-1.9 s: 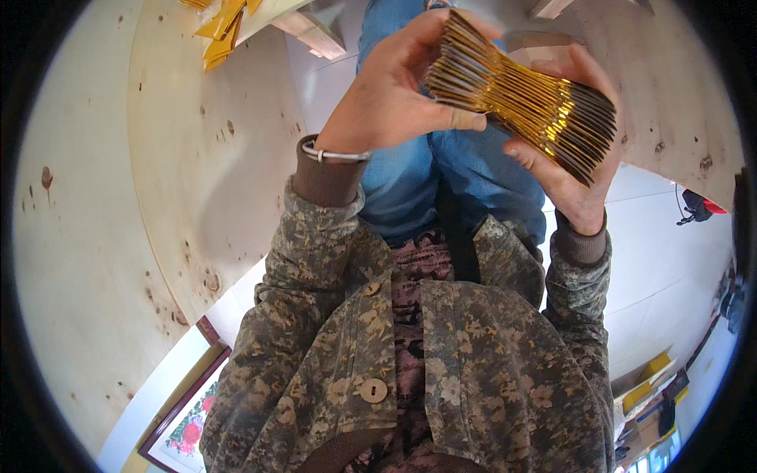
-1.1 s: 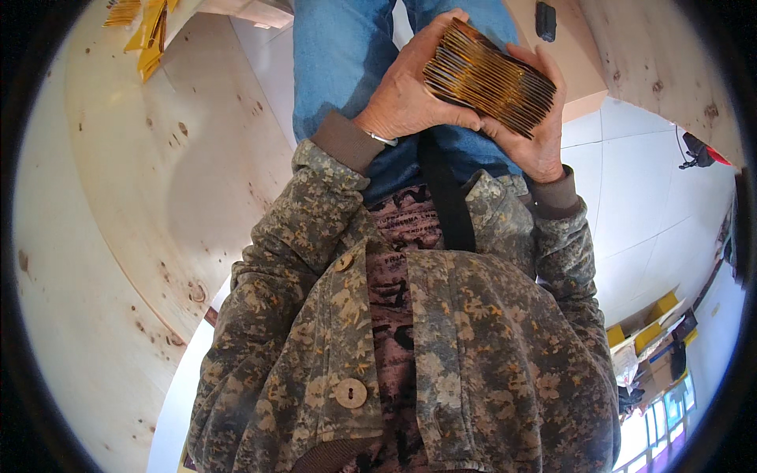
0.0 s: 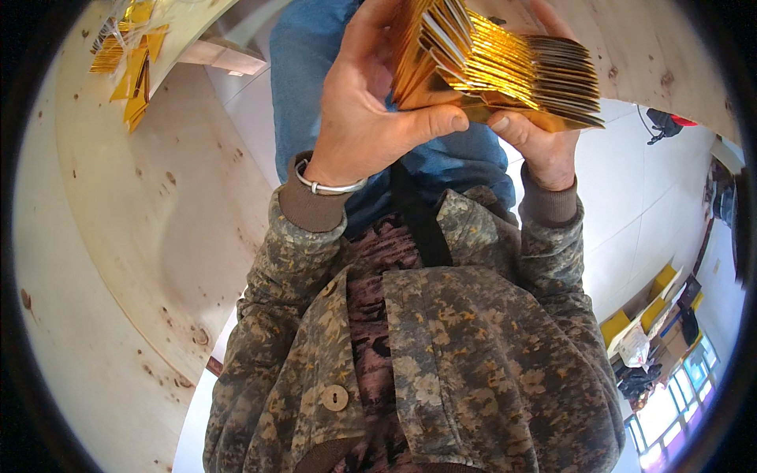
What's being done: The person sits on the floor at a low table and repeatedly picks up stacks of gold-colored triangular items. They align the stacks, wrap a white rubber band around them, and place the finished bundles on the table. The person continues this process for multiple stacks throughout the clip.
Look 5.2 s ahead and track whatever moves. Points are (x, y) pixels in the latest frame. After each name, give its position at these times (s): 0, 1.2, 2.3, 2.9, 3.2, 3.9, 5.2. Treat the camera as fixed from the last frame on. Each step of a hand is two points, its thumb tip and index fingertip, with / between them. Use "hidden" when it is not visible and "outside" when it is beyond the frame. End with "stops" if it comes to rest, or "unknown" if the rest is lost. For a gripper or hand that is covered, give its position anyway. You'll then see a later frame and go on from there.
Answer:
stack of folded gold foil papers: (497, 65) (495, 51) (480, 36) (483, 41) (479, 42) (492, 44) (498, 46)
left hand: (458, 124)/outside (433, 74)/(387, 35) (417, 40)/(397, 37) (421, 50)/(393, 43) (432, 56)/(408, 47) (408, 39)/(400, 23) (412, 60)/(398, 32)
right hand: (488, 145)/(537, 2) (484, 85)/(538, 13) (475, 71)/(515, 8) (472, 73)/(520, 7) (478, 76)/(512, 13) (482, 89)/(537, 13) (471, 88)/(545, 19)

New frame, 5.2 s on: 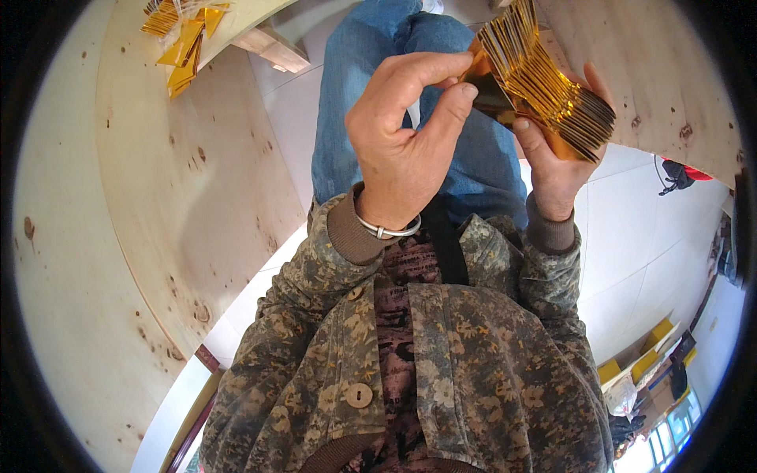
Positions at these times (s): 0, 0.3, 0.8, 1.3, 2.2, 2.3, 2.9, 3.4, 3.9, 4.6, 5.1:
stack of folded gold foil papers: (541, 86) (538, 88) (536, 91) (533, 93) (544, 98) (545, 98) (550, 105) (516, 98) (480, 74) (461, 73) (477, 75)
left hand: (468, 87)/(462, 60) (467, 90)/(462, 69) (444, 79)/(453, 78) (470, 96)/(454, 66) (532, 139)/(478, 32) (534, 140)/(470, 28) (552, 133)/outside (507, 45)/outside (456, 34)/outside (466, 107)/(405, 23) (486, 116)/(425, 20)
right hand: (511, 120)/(582, 67) (512, 116)/(581, 65) (507, 122)/(574, 65) (504, 125)/(570, 65) (518, 140)/(584, 71) (513, 144)/(588, 74) (504, 144)/(608, 85) (480, 135)/(593, 76) (457, 118)/(542, 41) (457, 111)/(498, 31) (475, 122)/(532, 27)

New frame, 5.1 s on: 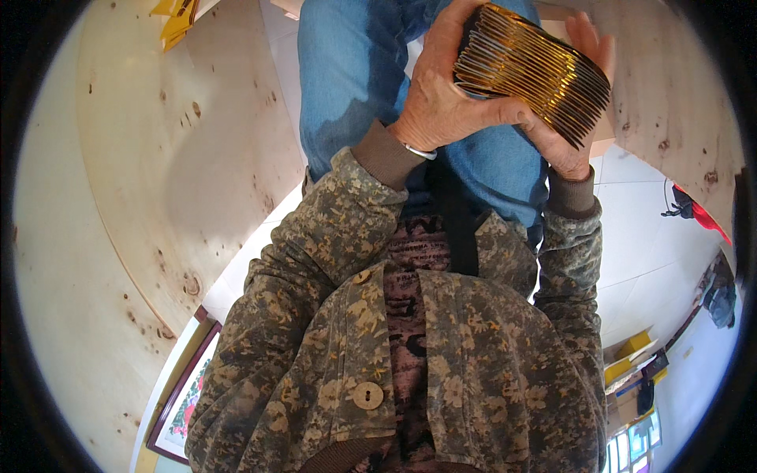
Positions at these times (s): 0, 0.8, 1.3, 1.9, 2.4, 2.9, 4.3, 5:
stack of folded gold foil papers: (532, 69) (551, 71) (555, 76) (611, 88) (627, 115) (572, 85) (598, 108) (589, 90)
left hand: (532, 118)/outside (532, 125)/outside (513, 98)/outside (580, 156)/(557, 10) (583, 189)/(575, 25) (542, 116)/(549, 20) (577, 193)/(534, 33) (564, 154)/outside
right hand: (519, 121)/(603, 35) (532, 115)/(614, 33) (530, 117)/(619, 29) (619, 158)/(623, 19) (619, 206)/(649, 34) (548, 130)/(616, 40) (662, 122)/(584, 30) (682, 150)/(627, 51)

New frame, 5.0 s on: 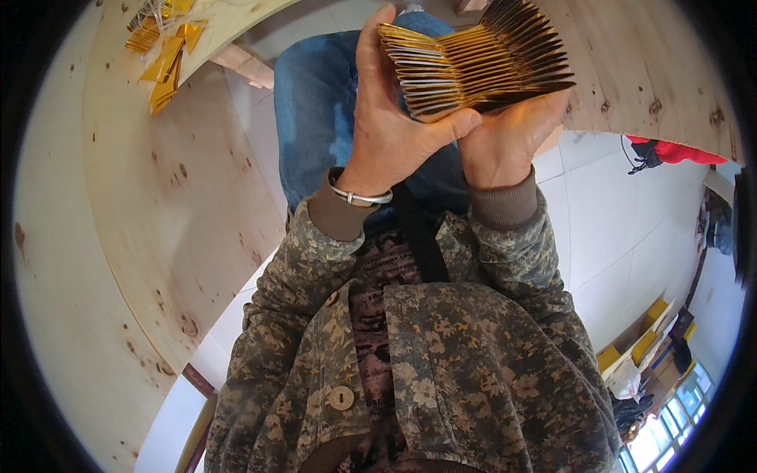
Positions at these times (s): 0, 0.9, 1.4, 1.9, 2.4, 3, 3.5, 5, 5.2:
stack of folded gold foil papers: (477, 65) (462, 77) (461, 83) (458, 80) (460, 79) (462, 75) (459, 87) (478, 129) (479, 129)
left hand: (475, 121)/(389, 13) (447, 112)/(404, 9) (405, 130)/(367, 48) (393, 94)/(393, 79) (376, 86)/(371, 70) (422, 124)/(395, 22) (435, 124)/(416, 50) (417, 146)/(415, 133) (415, 150)/(416, 138)
right hand: (578, 72)/(505, 24) (443, 118)/(487, 42) (444, 119)/(495, 40) (444, 118)/(484, 46) (441, 114)/(487, 42) (446, 113)/(490, 39) (455, 139)/(488, 43) (472, 169)/(495, 88) (474, 171)/(496, 89)

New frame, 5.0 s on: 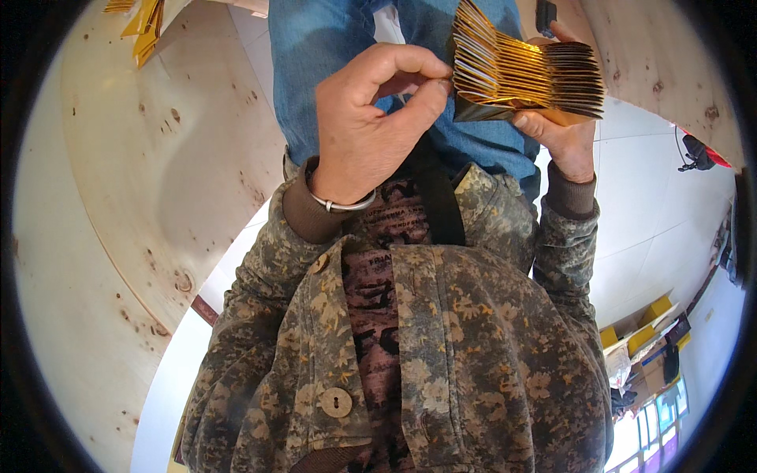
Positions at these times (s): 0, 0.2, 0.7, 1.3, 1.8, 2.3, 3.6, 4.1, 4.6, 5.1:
stack of folded gold foil papers: (524, 74) (524, 75) (535, 75) (557, 65) (561, 67) (517, 80) (523, 81) (524, 84) (527, 86) (530, 88)
left hand: (438, 85)/(437, 68) (436, 90)/(437, 75) (482, 89)/(519, 88) (530, 87)/(547, 92) (543, 79)/(567, 89) (391, 66)/(388, 49) (444, 104)/(442, 90) (447, 108)/(443, 95) (452, 110)/(451, 99) (455, 111)/(450, 97)

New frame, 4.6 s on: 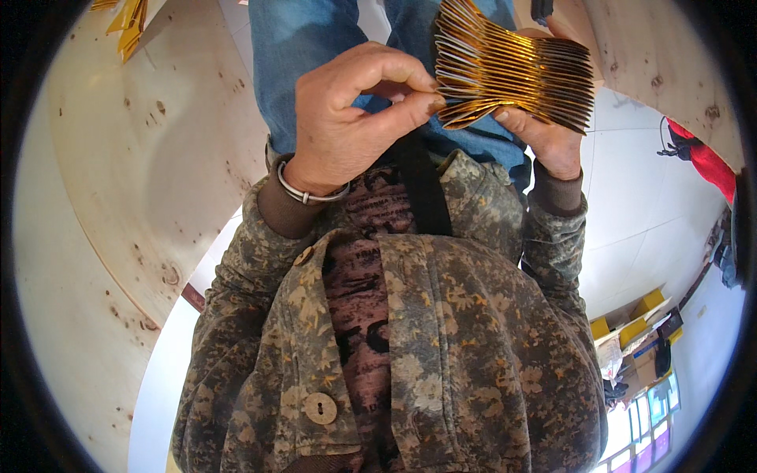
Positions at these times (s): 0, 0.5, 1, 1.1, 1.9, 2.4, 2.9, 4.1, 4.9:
single folded gold foil paper: hidden hidden hidden hidden hidden hidden (495, 105) (473, 99) (303, 40)
left hand: (433, 97)/(431, 85) (436, 98)/(430, 84) (440, 99)/(433, 79) (440, 98)/(432, 81) (433, 104)/(430, 90) (430, 109)/(434, 91) (432, 104)/(436, 91) (425, 104)/(423, 81) (269, 12)/outside
right hand: (490, 115)/(543, 23) (499, 119)/(541, 22) (506, 116)/(550, 16) (505, 117)/(550, 16) (515, 119)/(532, 22) (480, 125)/(545, 14) (490, 128)/(546, 19) (499, 119)/(551, 15) (499, 119)/(545, 17)

